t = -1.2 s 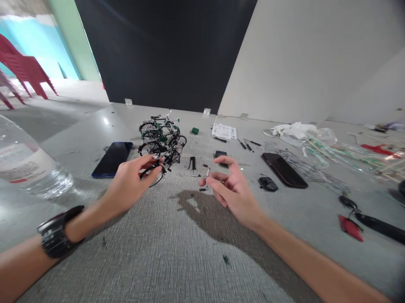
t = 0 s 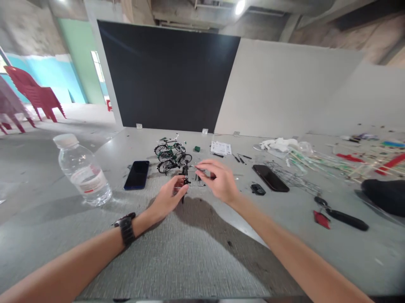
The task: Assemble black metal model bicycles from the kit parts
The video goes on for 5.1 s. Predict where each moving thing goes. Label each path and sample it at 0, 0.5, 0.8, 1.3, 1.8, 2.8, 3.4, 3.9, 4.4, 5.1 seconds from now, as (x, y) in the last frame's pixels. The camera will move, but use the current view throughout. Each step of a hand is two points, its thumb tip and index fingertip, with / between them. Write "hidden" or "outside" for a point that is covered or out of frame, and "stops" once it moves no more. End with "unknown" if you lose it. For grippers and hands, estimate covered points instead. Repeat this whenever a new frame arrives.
silver miniature handlebar with black grips: (193, 167) (189, 170) (188, 170) (188, 172) (188, 175) (189, 177) (189, 178) (190, 178) stops
left hand: (187, 185)/(187, 179) (190, 187)/(191, 180) (191, 188)/(191, 180) (190, 190)/(191, 182) (191, 190)/(191, 181) (192, 190)/(192, 181) (192, 193)/(192, 181) (191, 192)/(193, 181) (188, 187)/(192, 186) (186, 183)/(188, 193)
right hand: (199, 171)/(194, 168) (196, 174)/(187, 168) (195, 175)/(185, 168) (195, 176)/(186, 171) (195, 176)/(186, 172) (197, 177)/(187, 173) (192, 181)/(187, 172) (196, 181)/(187, 174) (196, 179)/(188, 175) (196, 178)/(191, 178)

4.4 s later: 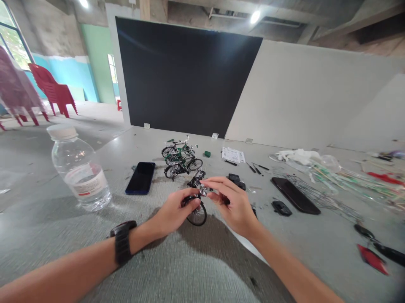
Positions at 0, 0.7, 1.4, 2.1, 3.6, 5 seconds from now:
black model bicycle: (196, 198) (192, 198) (191, 198) (191, 198) (196, 193) (205, 199)
silver miniature handlebar with black grips: (204, 189) (205, 192) (206, 191) (205, 193) (202, 190) (194, 185)
left hand: (200, 200)/(204, 198) (199, 195)/(199, 207) (200, 198)/(202, 204) (200, 197)/(201, 204) (200, 203)/(199, 201) (195, 195)/(195, 193)
right hand: (212, 191)/(201, 185) (211, 189)/(205, 188) (213, 189)/(207, 189) (212, 191)/(204, 190) (213, 192)/(203, 185) (219, 188)/(211, 186)

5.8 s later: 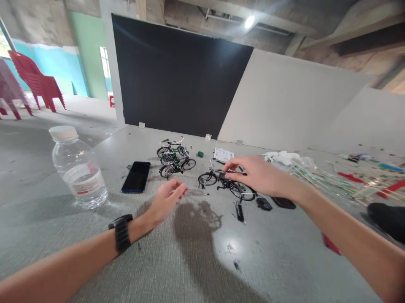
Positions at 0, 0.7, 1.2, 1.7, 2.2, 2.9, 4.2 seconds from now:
black model bicycle: (227, 184) (213, 202) (206, 183) (187, 177) (179, 178) (185, 176) (185, 176)
silver miniature handlebar with black grips: (213, 167) (200, 174) (208, 164) hidden hidden (192, 164) (192, 164)
left hand: (186, 184)/(186, 192) (190, 186)/(192, 192) (189, 191)/(184, 199) (197, 218)/(179, 218) stops
right hand: (224, 173)/(225, 175) (204, 179)/(208, 182) (200, 159)/(213, 169) (182, 167)/(193, 170) (174, 168)/(185, 172) (223, 177)/(222, 183) (205, 193)/(202, 194)

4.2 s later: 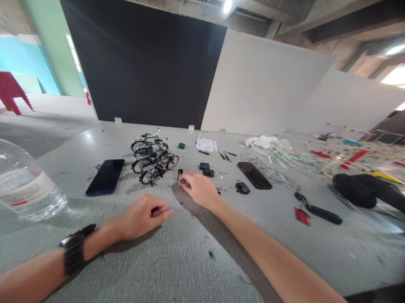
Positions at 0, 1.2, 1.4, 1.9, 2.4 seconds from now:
black miniature rear rack with thin struts: (180, 175) (183, 180) (177, 184) (166, 192) (163, 191)
right hand: (183, 184)/(181, 185) (191, 183)/(190, 182) (185, 185)/(187, 187) (193, 171)/(194, 174) (177, 187)/(175, 187)

